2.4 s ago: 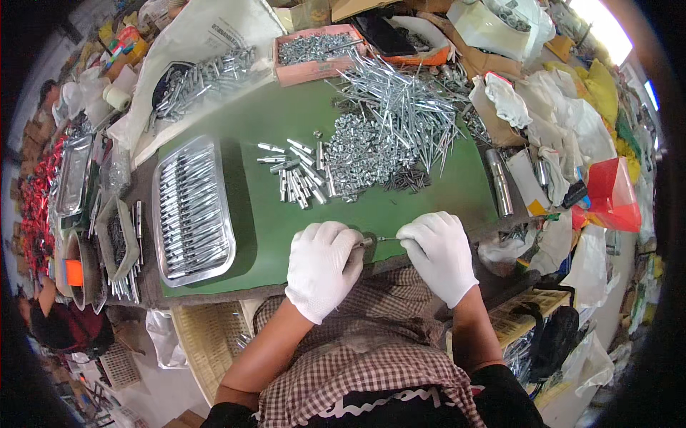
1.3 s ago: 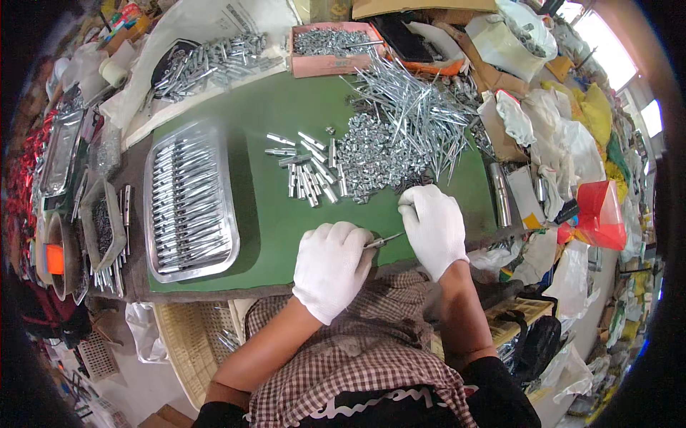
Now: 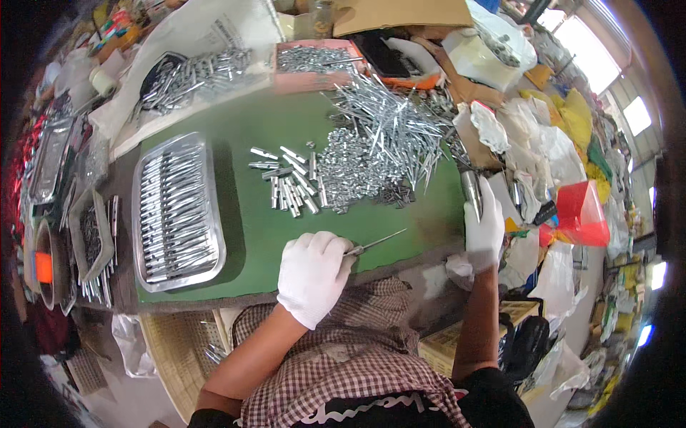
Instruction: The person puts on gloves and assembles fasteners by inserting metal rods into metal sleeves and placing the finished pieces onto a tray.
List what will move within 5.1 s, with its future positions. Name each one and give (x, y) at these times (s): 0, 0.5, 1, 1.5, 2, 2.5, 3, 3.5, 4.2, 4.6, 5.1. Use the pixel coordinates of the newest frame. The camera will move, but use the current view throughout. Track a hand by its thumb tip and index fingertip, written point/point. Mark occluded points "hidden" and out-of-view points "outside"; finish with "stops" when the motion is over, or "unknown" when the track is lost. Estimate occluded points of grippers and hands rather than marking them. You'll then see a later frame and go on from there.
metal sleeve with thin rod fitted: (362, 248) (358, 250) (362, 250) (264, 266) (175, 274) (178, 276) (178, 276) (178, 276) (178, 276) hidden hidden
thick steel cylinder tool: (473, 197) (385, 262) (469, 207) (486, 203) stops
silver metal sleeve: hidden hidden hidden hidden hidden hidden hidden hidden (301, 173) (323, 202) (346, 231)
left hand: (346, 259)/(344, 250) (344, 260)/(343, 251) (350, 260)/(352, 245) (261, 261)/(260, 252) (161, 268)/(163, 263) (163, 265)/(160, 261) (267, 174)/(270, 165) (261, 177)/(256, 166) (291, 191)/(276, 164) (318, 220)/(312, 204) (349, 258)/(352, 228)
right hand: (466, 209)/(479, 181) (385, 289)/(387, 245) (460, 220)/(479, 195) (433, 164)/(428, 148) (432, 169)/(434, 162) (465, 197)/(464, 194) (376, 232)/(375, 227) (365, 234)/(365, 230) (370, 234)/(368, 224) (375, 228)/(375, 220) (357, 233)/(350, 210)

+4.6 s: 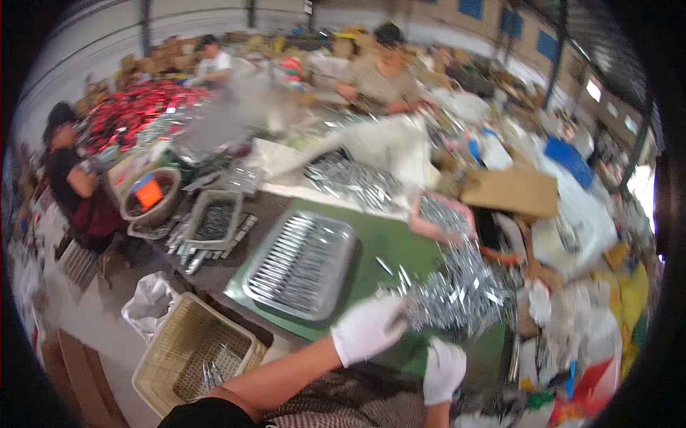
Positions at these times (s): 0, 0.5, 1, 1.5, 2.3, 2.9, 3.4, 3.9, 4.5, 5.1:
silver metal sleeve: (409, 314) (410, 342) (412, 349) (412, 351) (404, 350) hidden hidden hidden (402, 356) hidden
left hand: (402, 322)/(403, 311) (400, 361)/(415, 341) (402, 362)/(426, 345) (401, 366)/(424, 348) (398, 364)/(410, 349) (398, 359)/(399, 351) (395, 363)/(390, 354) (391, 365)/(392, 357) (396, 362)/(404, 348) (398, 364)/(405, 354)
right hand: (429, 350)/(431, 344) (416, 347)/(419, 329) (425, 351)/(423, 342) (425, 352)/(424, 347) (420, 347)/(419, 338) (387, 354)/(416, 299) (368, 365)/(393, 288) (359, 386)/(398, 331) (427, 348)/(433, 335) (427, 345)/(429, 335)

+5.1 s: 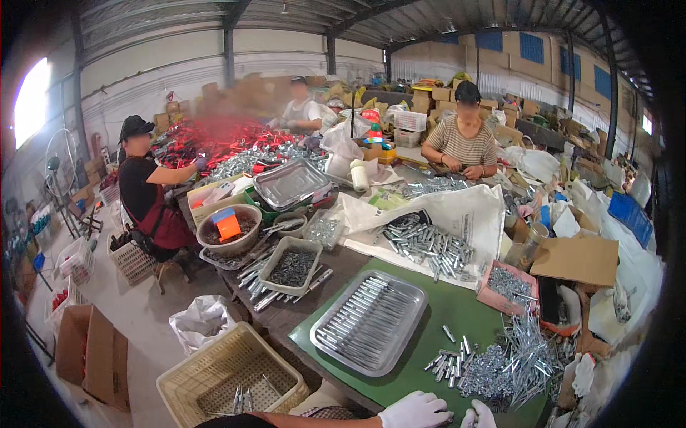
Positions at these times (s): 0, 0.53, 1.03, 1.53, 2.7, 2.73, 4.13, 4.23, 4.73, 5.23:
silver metal sleeve: hidden hidden (443, 421) (443, 418) (448, 420) (447, 420) hidden hidden (457, 419) hidden
left hand: (437, 426)/(447, 417) (445, 424)/(448, 417) (441, 424)/(446, 416) (435, 422)/(443, 415) (436, 421)/(448, 414) (437, 422)/(449, 415) (447, 422)/(448, 419) (447, 422)/(447, 418) (453, 424)/(459, 415) (410, 385)/(413, 378)
right hand: (470, 412)/(475, 402) (471, 411)/(482, 401) outside/(481, 423) outside/(468, 427) (497, 418)/(498, 416) (498, 415)/(499, 415) outside/(464, 414) outside/(464, 415) (498, 416)/(503, 409) (499, 421)/(504, 413)

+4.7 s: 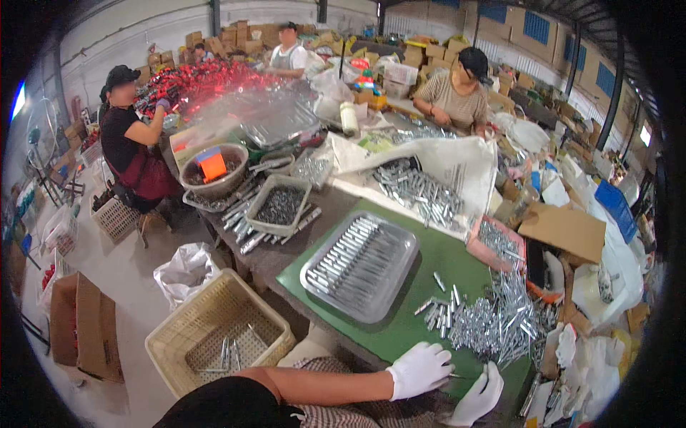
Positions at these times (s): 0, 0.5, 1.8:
left hand: (442, 379)/(447, 369) (403, 333)/(406, 327) (364, 278)/(375, 274)
right hand: (485, 374)/(490, 367) (486, 379)/(490, 371) (456, 343)/(470, 319)

